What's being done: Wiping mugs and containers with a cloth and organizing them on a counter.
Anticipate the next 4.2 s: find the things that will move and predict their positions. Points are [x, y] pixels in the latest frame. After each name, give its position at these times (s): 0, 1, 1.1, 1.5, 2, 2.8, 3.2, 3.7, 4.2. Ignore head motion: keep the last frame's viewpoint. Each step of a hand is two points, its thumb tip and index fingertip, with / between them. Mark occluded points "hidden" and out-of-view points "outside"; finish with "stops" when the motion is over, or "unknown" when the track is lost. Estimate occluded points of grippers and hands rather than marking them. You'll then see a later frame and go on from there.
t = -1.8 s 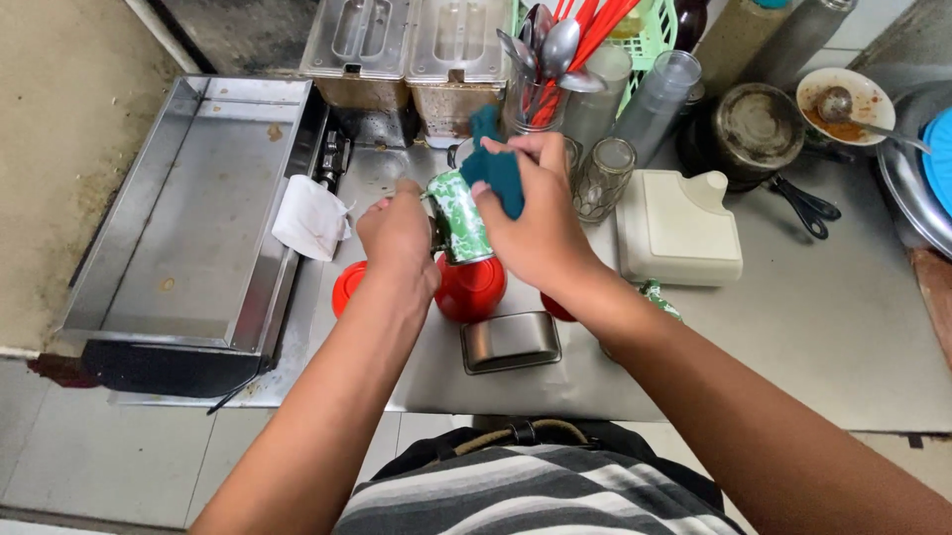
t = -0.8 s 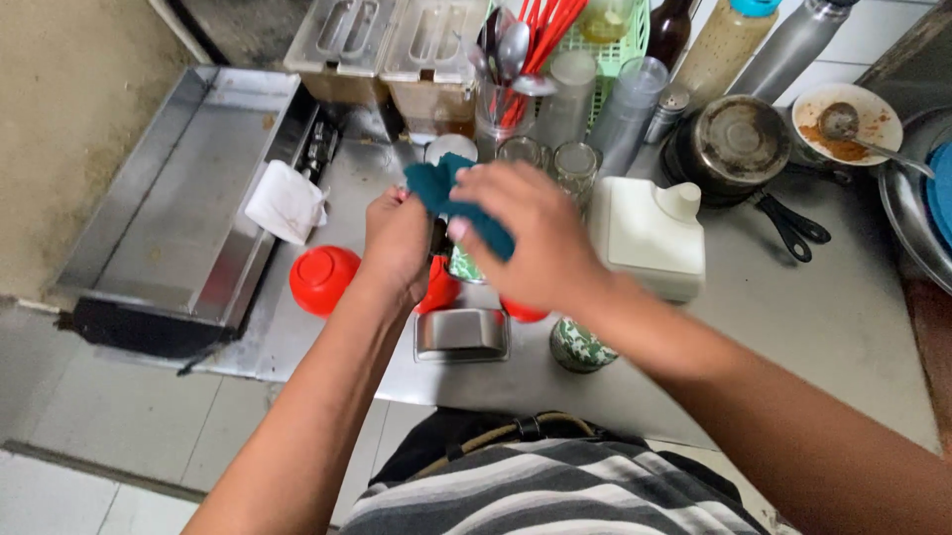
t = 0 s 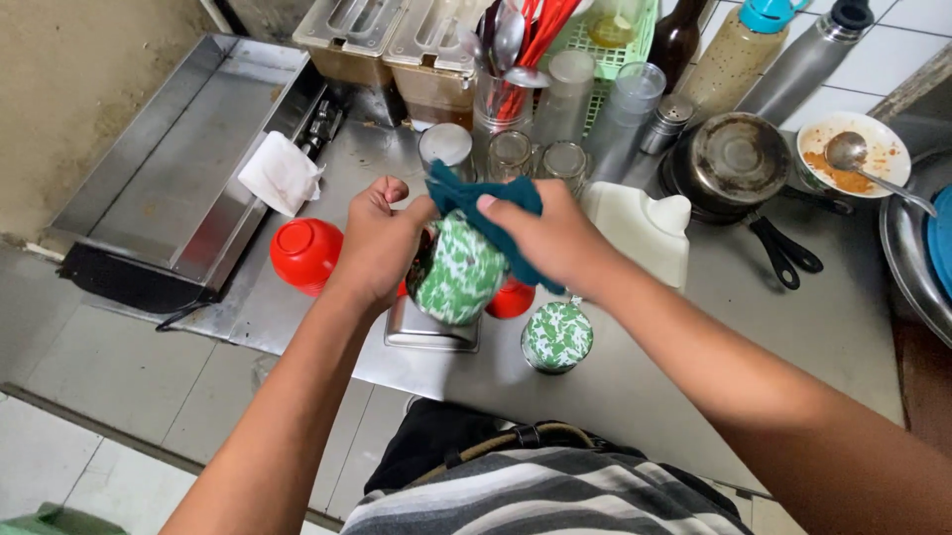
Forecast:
teal cloth: [498, 215] [535, 231] [536, 235] [546, 236] [481, 192] [508, 170] [573, 221] [587, 229] [523, 159]
green and white marbled mug: [458, 270] [481, 274] [480, 273] [480, 249] [470, 253] [488, 219] [506, 196] [527, 203] [487, 213]
left hand: [435, 205]/[408, 204] [447, 203]/[439, 215] [450, 194]/[436, 207] [443, 174]/[428, 188] [429, 169]/[458, 178] [430, 164]/[448, 180] [450, 167]/[451, 179] [495, 153]/[514, 185] [453, 155]/[509, 174]
right hand: [487, 206]/[490, 224] [543, 184]/[514, 203] [545, 192]/[512, 206] [542, 184]/[519, 204] [485, 253]/[475, 216] [510, 206]/[511, 171] [561, 169]/[549, 182] [574, 170]/[560, 178] [531, 234]/[522, 179]

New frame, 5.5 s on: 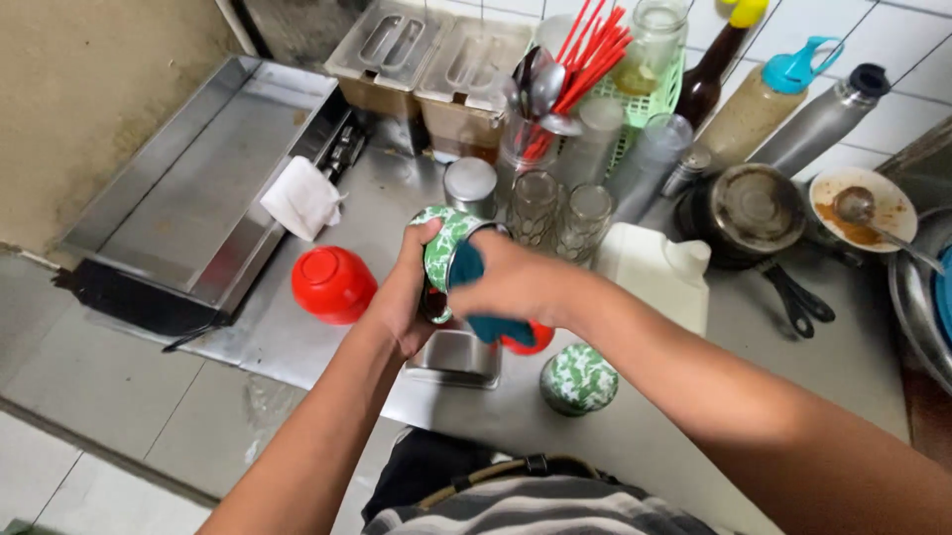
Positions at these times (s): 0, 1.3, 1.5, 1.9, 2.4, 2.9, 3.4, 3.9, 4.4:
teal cloth: [479, 297] [406, 296] [395, 290] [402, 296] [460, 288] [406, 299] [423, 288] [461, 293] [510, 189]
green and white marbled mug: [452, 247] [390, 247] [381, 240] [398, 248] [408, 253] [408, 246] [411, 238] [427, 248] [454, 244]
left hand: [433, 219]/[475, 242] [373, 219]/[398, 252] [367, 217]/[392, 253] [383, 226]/[403, 254] [388, 228]/[410, 253] [385, 216]/[412, 244] [390, 205]/[425, 233] [404, 219]/[457, 238] [423, 208]/[464, 233]
right hand: [453, 306]/[447, 275] [375, 298]/[382, 276] [378, 259]/[374, 260] [383, 324]/[384, 280] [383, 325]/[381, 297] [396, 330]/[383, 283] [397, 285]/[404, 260] [449, 253]/[441, 249] [490, 228]/[502, 144]

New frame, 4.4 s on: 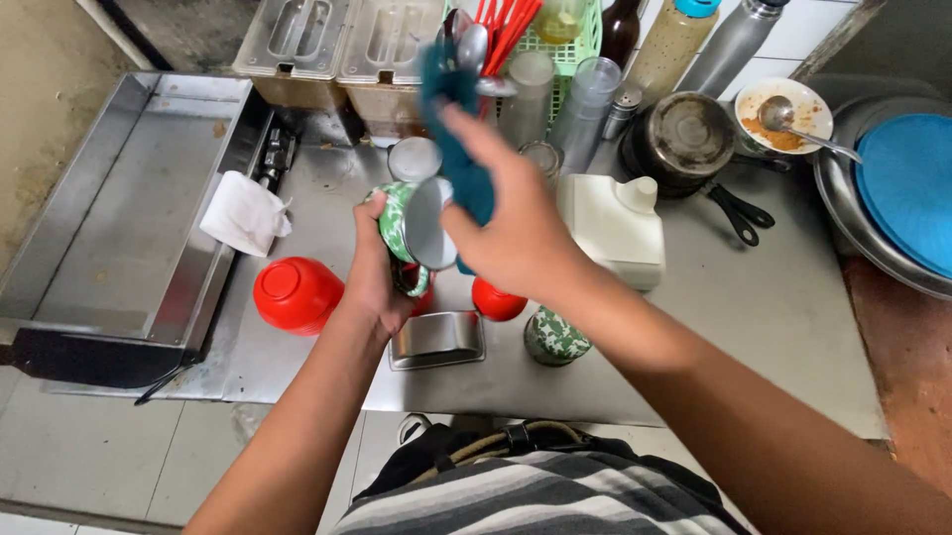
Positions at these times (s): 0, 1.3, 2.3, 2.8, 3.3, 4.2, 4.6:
teal cloth: [463, 156] [478, 290] [500, 256] [618, 298] [641, 316] [666, 338] [676, 340]
green and white marbled mug: [415, 223] [401, 217] [440, 188] [404, 234] [521, 302] [637, 285] [650, 286]
left hand: [374, 191]/[423, 210] [340, 203]/[405, 216] [389, 170]/[443, 171] [400, 215]/[360, 202] [548, 329]/[500, 269] [666, 304]/[611, 258] [665, 307]/[630, 258]
right hand: [449, 201]/[445, 109] [458, 281]/[444, 250] [498, 218]/[479, 220] [639, 282]/[607, 267] [647, 318]/[653, 293] [657, 296]/[647, 282] [690, 313]/[697, 304]

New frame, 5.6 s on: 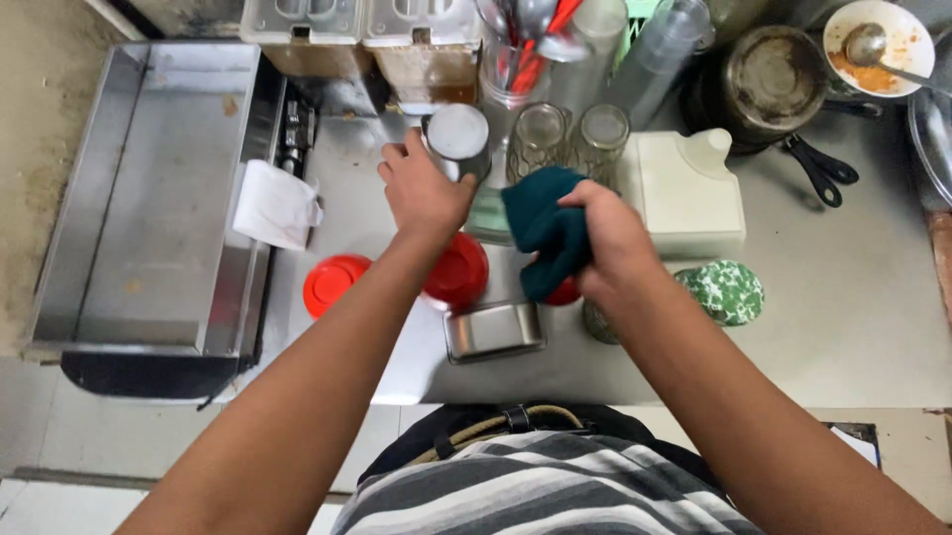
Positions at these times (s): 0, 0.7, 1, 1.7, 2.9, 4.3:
teal cloth: [547, 226] [498, 191] [422, 123] [469, 204] [428, 188] [544, 163]
stainless steel mug: [458, 143] [428, 129] [430, 183] [427, 222] [416, 211] [486, 195]
left hand: [470, 180]/[415, 135] [457, 137]/[383, 109] [393, 154]/[392, 139] [412, 194]/[393, 147] [469, 238]/[378, 149] [424, 179]/[479, 165]
right hand: [567, 195]/[555, 191] [515, 182]/[518, 176] [449, 170]/[427, 111] [462, 220]/[435, 169] [461, 236]/[412, 187] [552, 171]/[511, 120]

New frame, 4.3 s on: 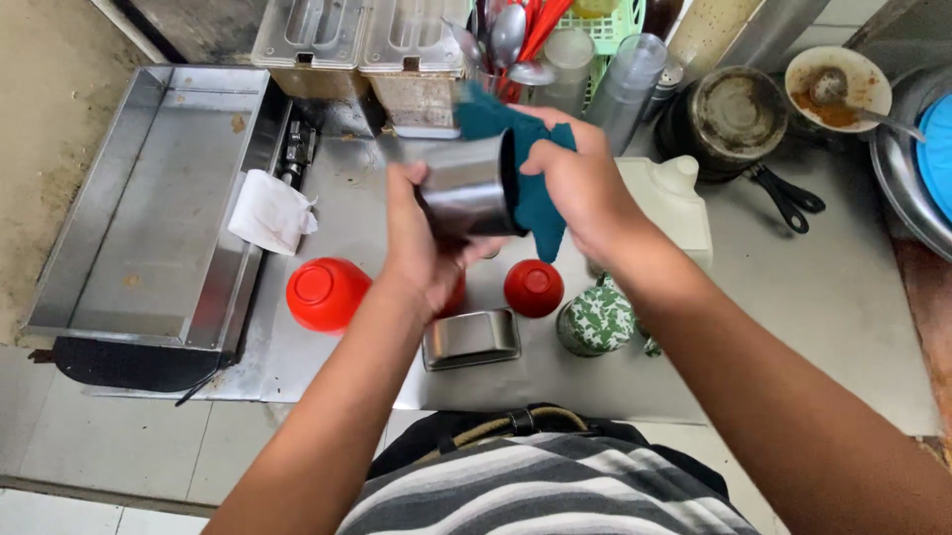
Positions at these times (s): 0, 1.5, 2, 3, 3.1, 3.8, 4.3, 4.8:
teal cloth: [524, 160] [569, 222] [545, 219] [506, 216] [498, 223] [481, 200] [413, 246] [429, 205]
stainless steel mug: [472, 186] [494, 213] [470, 207] [457, 219] [447, 223] [438, 226] [405, 280] [442, 272]
left hand: [416, 162]/[469, 161] [542, 219]/[499, 207] [478, 194]/[493, 189] [456, 207]/[481, 214] [443, 209]/[474, 211] [407, 212]/[451, 207] [373, 209]/[449, 216] [410, 218]/[463, 227]
right hand: [529, 166]/[497, 121] [569, 223]/[545, 167] [549, 264]/[535, 173] [506, 259]/[481, 185] [501, 261]/[482, 186] [474, 168]/[484, 155] [432, 262]/[411, 207] [435, 203]/[452, 188]

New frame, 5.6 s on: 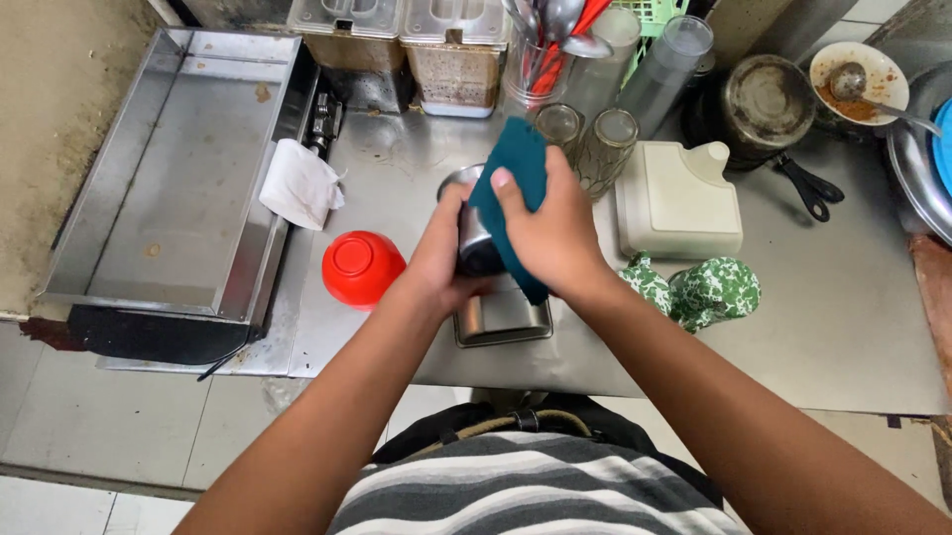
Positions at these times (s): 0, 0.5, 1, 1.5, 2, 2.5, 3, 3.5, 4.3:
teal cloth: [510, 201] [503, 205] [532, 202] [544, 204] [508, 182] [487, 183] [520, 223] [528, 218] [513, 182]
stainless steel mug: [473, 223] [454, 160] [459, 172] [474, 180] [440, 143] [436, 141] [451, 180] [464, 168] [450, 130]
left hand: [471, 188]/[498, 205] [466, 140]/[514, 172] [473, 146]/[464, 148] [493, 156]/[475, 144] [437, 112]/[452, 126] [424, 117]/[479, 130] [463, 157]/[454, 155] [477, 147]/[466, 145] [391, 88]/[478, 99]
right hand: [501, 171]/[529, 165] [474, 188]/[521, 158] [516, 142]/[509, 161] [544, 139]/[523, 152] [484, 168]/[495, 145] [459, 193]/[474, 141] [501, 153]/[495, 175] [528, 154]/[519, 177] [494, 180]/[512, 121]

